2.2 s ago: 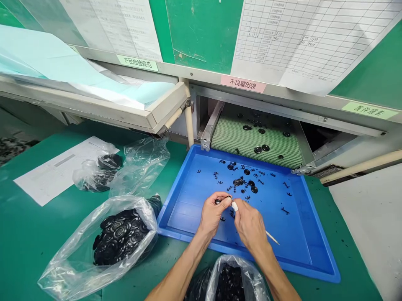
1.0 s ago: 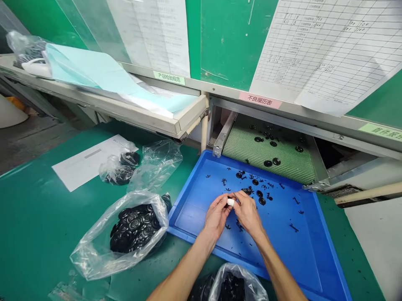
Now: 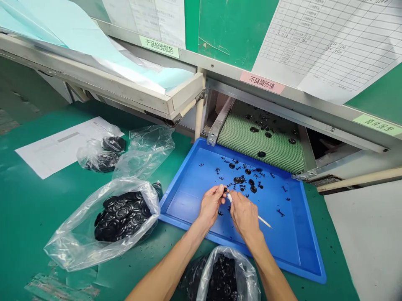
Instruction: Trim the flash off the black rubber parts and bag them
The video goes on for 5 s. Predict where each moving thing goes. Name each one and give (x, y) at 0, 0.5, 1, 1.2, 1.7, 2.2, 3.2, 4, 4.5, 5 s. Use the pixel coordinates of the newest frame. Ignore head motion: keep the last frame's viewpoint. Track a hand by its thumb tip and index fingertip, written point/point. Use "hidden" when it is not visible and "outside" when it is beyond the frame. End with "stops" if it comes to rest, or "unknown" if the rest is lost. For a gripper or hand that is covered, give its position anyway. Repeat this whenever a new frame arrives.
thin trimming knife with pale handle: (249, 208) hidden hidden hidden hidden hidden (258, 220) hidden hidden (260, 194)
round black rubber part: hidden hidden hidden hidden (239, 202) (237, 200) (237, 196) hidden hidden (220, 199)
left hand: (224, 185)/(227, 188) (230, 188)/(229, 188) (232, 190)/(232, 189) (230, 188)/(231, 188) (239, 195)/(241, 198) (239, 197)/(238, 194) (239, 197)/(235, 193) unknown
right hand: (234, 199)/(229, 196) (233, 198)/(226, 203) (264, 198)/(257, 192) (271, 193)/(265, 183) (247, 201)/(238, 198) (252, 208)/(243, 192) (239, 206)/(235, 203) unknown

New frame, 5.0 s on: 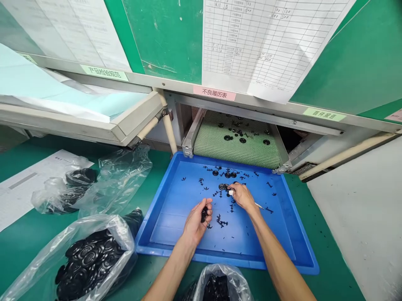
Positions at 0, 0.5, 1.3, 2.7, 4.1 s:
thin trimming knife with pale handle: (246, 197) hidden hidden (243, 229) hidden
round black rubber part: (229, 189) (217, 209) (212, 207) (214, 211) (218, 207)
left hand: (207, 199)/(211, 200) (217, 205)/(220, 205) (213, 203)/(216, 202) (217, 205)/(217, 203) (218, 206)/(220, 204)
right hand: (237, 193)/(228, 189) (223, 208)/(218, 204) (234, 213)/(225, 204) (225, 215)/(219, 213) (237, 215)/(229, 199)

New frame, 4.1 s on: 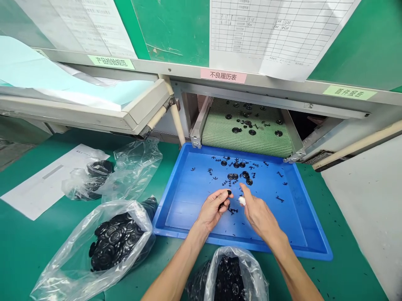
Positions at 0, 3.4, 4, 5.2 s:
round black rubber part: hidden (233, 177) (228, 215) (224, 192)
right hand: (247, 202)/(238, 187) (239, 180)/(236, 179) (250, 220)/(233, 206) (246, 188)/(238, 189)

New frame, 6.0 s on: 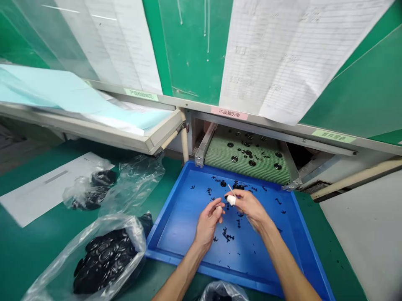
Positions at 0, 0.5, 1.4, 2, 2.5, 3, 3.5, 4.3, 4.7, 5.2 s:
thin trimming knife with pale handle: (234, 193) (238, 212) (240, 235) (238, 212) (237, 194) (233, 218) (249, 226) (256, 182) (259, 165) (253, 194)
round black rubber part: (227, 198) (219, 207) (220, 209) hidden hidden hidden hidden hidden hidden hidden
round black rubber part: hidden hidden hidden hidden (227, 198) (215, 210) (217, 211) (220, 210) (217, 212) hidden
left hand: (221, 207)/(220, 199) (219, 208)/(219, 203) (221, 209)/(219, 207) (224, 210)/(223, 211) (219, 206)/(222, 202) (220, 209)/(221, 204) (222, 210)/(223, 205) (222, 210)/(223, 206) (218, 208)/(218, 206) (220, 208)/(224, 205)
right hand: (228, 194)/(226, 195) (238, 217)/(230, 207) (228, 220)/(221, 221) (256, 168)/(251, 163) (232, 196)/(228, 196) (236, 220)/(225, 207) (234, 219)/(226, 213) (232, 217)/(225, 220) (260, 169)/(254, 164) (231, 206)/(221, 205)

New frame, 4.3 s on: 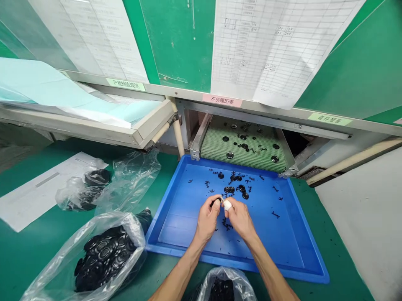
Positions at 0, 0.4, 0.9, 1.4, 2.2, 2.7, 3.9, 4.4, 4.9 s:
thin trimming knife with pale handle: (251, 172) (253, 155) (249, 184) (244, 222) (250, 173) (252, 151) (241, 217) (242, 219) hidden
right hand: (230, 208)/(223, 211) (255, 159)/(249, 155) (227, 197)/(217, 197) (231, 212)/(225, 209) (237, 199)/(230, 197) (237, 145)/(233, 146) (232, 211)/(223, 203) (229, 212)/(222, 211) (244, 181)/(238, 178)

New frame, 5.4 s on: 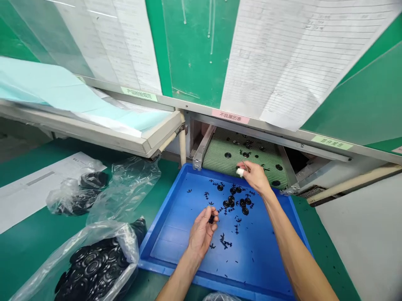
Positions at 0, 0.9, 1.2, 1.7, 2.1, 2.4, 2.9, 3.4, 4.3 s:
thin trimming knife with pale handle: hidden (244, 238) (244, 239) (244, 241) (243, 243) (257, 241) (251, 232) (245, 222) (249, 237)
round black rubber part: (240, 168) (217, 214) (218, 213) (218, 217) (216, 217) (213, 214) (210, 219) hidden hidden
left hand: (211, 207)/(215, 208) (218, 214)/(216, 210) (217, 213)/(217, 211) (220, 216)/(218, 211) (222, 217)/(220, 213) (220, 213)/(218, 210) (210, 208)/(214, 209) (220, 211)/(225, 214) (225, 219)/(225, 213)
right hand: (243, 172)/(237, 167) (233, 228)/(223, 219) (234, 229)/(225, 219) (232, 229)/(223, 219) (230, 226)/(222, 223) (245, 222)/(236, 220) (260, 158)/(261, 156) (234, 214)/(223, 210) (235, 231)/(227, 222)

